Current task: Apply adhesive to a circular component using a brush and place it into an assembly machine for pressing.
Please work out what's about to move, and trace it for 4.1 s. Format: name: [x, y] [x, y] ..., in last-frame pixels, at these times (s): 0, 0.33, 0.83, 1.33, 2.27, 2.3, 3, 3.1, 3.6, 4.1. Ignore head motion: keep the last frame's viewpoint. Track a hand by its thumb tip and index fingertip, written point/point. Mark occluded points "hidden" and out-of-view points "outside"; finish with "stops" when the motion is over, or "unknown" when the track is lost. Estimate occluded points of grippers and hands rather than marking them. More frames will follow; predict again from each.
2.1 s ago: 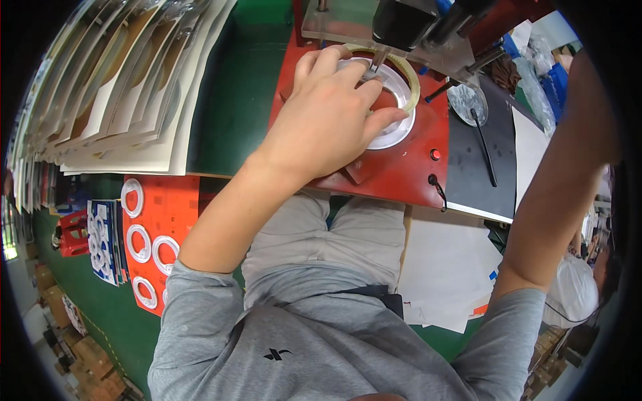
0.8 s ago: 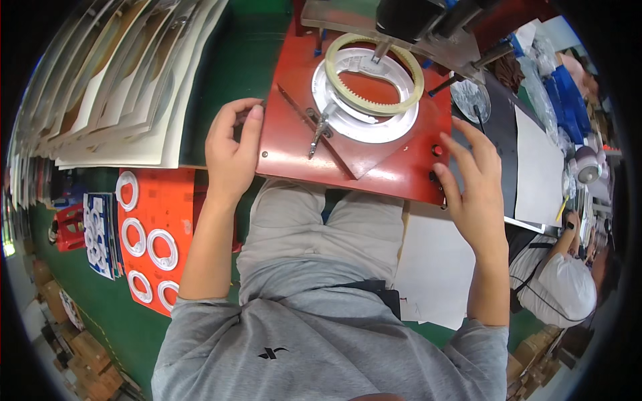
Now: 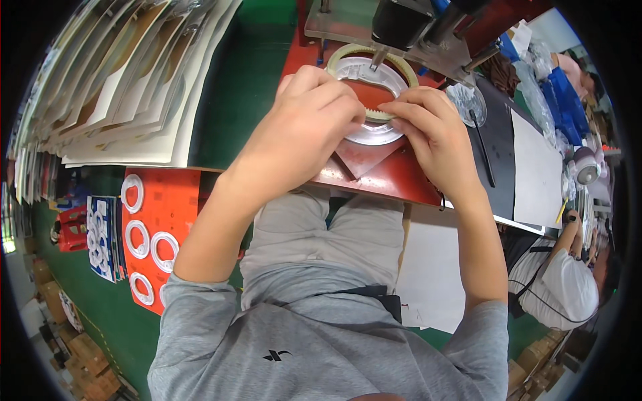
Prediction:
yellowish toothed ring with metal clasp: [372, 81] [369, 81] [371, 85] [373, 85] [368, 97] [368, 97] [366, 99] stops
left hand: [349, 127]/[353, 119] [332, 127]/[336, 119] [334, 132]/[336, 123] [321, 143]/[338, 120] [319, 114]/[318, 105] [321, 110]/[318, 102] [330, 85]/[337, 74] [332, 85]/[338, 74] [333, 83]/[339, 74] [333, 79]/[340, 73]
right hand: [397, 123]/[390, 107] [386, 124]/[379, 109] [389, 124]/[387, 108] [390, 129]/[386, 113] [371, 137]/[366, 122] [371, 137]/[366, 123] [387, 109]/[396, 79] [379, 96]/[395, 65] stops

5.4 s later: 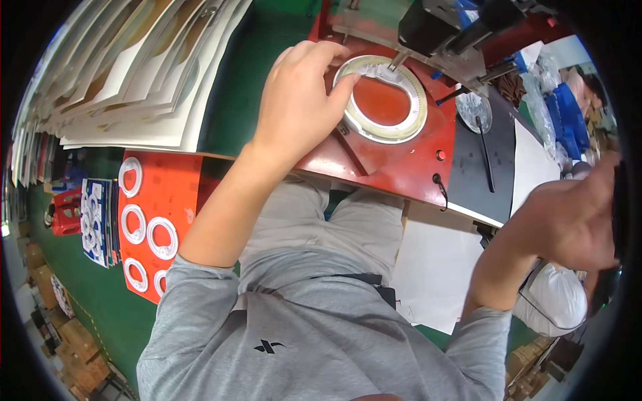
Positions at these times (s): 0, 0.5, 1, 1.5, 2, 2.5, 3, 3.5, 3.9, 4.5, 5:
yellowish toothed ring with metal clasp: [380, 97] [383, 108] [404, 138] [515, 171] [530, 189] [548, 203] hidden hidden hidden hidden hidden
white plastic ring housing: [380, 99] [383, 110] [403, 140] [515, 173] [530, 190] [548, 204] hidden hidden hidden hidden hidden
white plastic ring housing: [162, 238] [162, 238] [162, 238] [162, 238] [162, 238] [162, 238] [162, 238] [162, 238] [161, 239] [216, 214] [367, 102]
left hand: [353, 77]/[344, 53] [362, 81]/[346, 61] [355, 140]/[354, 130] [408, 108]/[405, 99] [391, 47]/[386, 37] [395, 47]/[395, 45] [396, 44]/[395, 42] [171, 178]/[172, 173] [181, 245]/[168, 247] [196, 240]/[196, 223] [305, 112]/[330, 90]

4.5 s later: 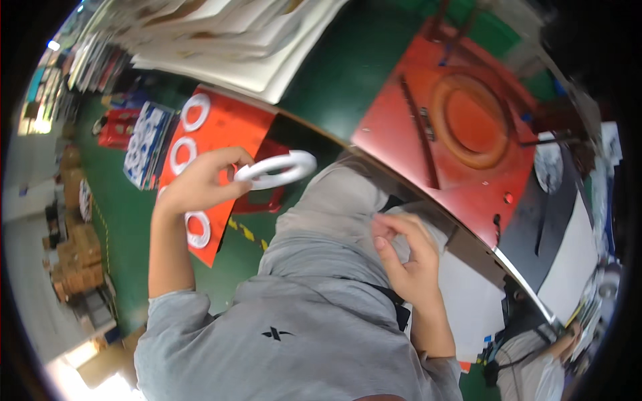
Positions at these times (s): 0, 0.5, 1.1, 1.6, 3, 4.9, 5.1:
white plastic ring housing: [275, 170] [464, 119] [470, 119] stops
yellowish toothed ring with metal clasp: hidden hidden hidden hidden [449, 243] [472, 261] [469, 269]
black adhesive brush: [544, 219] [544, 219] [544, 219] [544, 219] [544, 219] [529, 242] [507, 242]
left hand: [246, 187]/[252, 172] [399, 104]/[431, 92] unknown
right hand: [372, 245]/[379, 220] [455, 172]/[464, 142] [367, 229]/[364, 211] [359, 237]/[357, 229] [446, 260]/[496, 220] [534, 265]/[534, 247] [515, 276]/[526, 257]

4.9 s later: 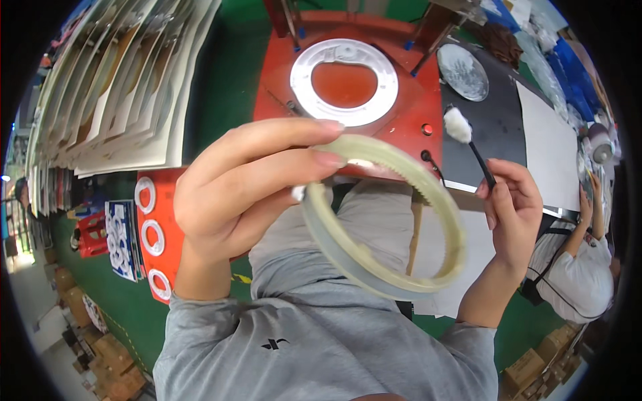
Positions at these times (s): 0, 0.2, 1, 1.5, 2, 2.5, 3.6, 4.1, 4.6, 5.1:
yellowish toothed ring with metal clasp: [382, 217] [385, 226] [364, 253] [344, 215] [342, 144] [359, 69] [356, 70] [359, 68] [335, 61] [358, 62]
black adhesive brush: [478, 158] [444, 173] [433, 275] [471, 179] [482, 127] stops
left hand: [303, 185]/[321, 152] [311, 195]/[321, 164] [316, 251]/[340, 238] [270, 198]/[285, 168] [260, 127]/[260, 112] [317, 78]/[307, 81] [367, 102]/[354, 66] [385, 96]/[352, 68] [351, 85]/[331, 63] [257, 276]/[246, 236]
right hand: [495, 178]/[486, 160] [472, 201]/[472, 177] [482, 273]/[479, 257] [490, 132]/[493, 124] [366, 170]/[381, 155] [349, 115]/[353, 102] unknown

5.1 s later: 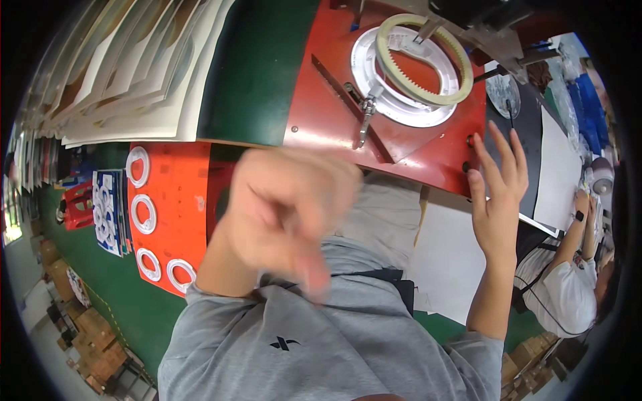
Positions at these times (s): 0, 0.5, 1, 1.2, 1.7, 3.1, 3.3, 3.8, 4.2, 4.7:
yellowish toothed ring with metal clasp: [423, 59] [423, 59] [423, 59] [423, 59] [420, 63] [422, 67] [419, 70] [414, 76] [414, 73] [405, 73]
left hand: [324, 297]/[297, 241] outside/[325, 327] [378, 351]/[351, 303] [399, 105]/[393, 92] [385, 107]/[397, 98] [356, 122]/[376, 95] [352, 126]/[370, 93] [365, 87]/[359, 70] [372, 64]/[374, 48] [369, 63]/[378, 52]
right hand: [474, 170]/[477, 137] [478, 170]/[489, 135] [470, 155]/[478, 121] [460, 131]/[463, 100] [440, 111]/[435, 95] [421, 120]/[421, 100] [414, 119]/[414, 100] [408, 118]/[408, 104] [414, 126]/[405, 102] [423, 77]/[443, 45]

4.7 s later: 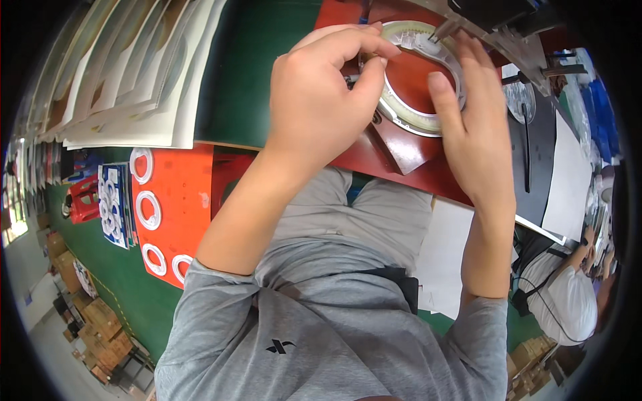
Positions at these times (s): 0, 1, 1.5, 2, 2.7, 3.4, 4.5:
white plastic ring housing: [415, 79] [415, 83] [387, 58] [426, 114] [565, 185] [579, 210] [579, 210]
yellowish toothed ring with metal clasp: [416, 75] [418, 81] [391, 54] [432, 117] [565, 184] [579, 209] [579, 209]
left hand: [376, 60]/[386, 49] [378, 58]/[374, 36] [362, 62]/[342, 40] [387, 104]/[378, 91] [440, 28]/[421, 10] [434, 13]/[427, 9] [445, 21]/[439, 9]
right hand: [436, 78]/[459, 42] [444, 92]/[473, 60] unknown

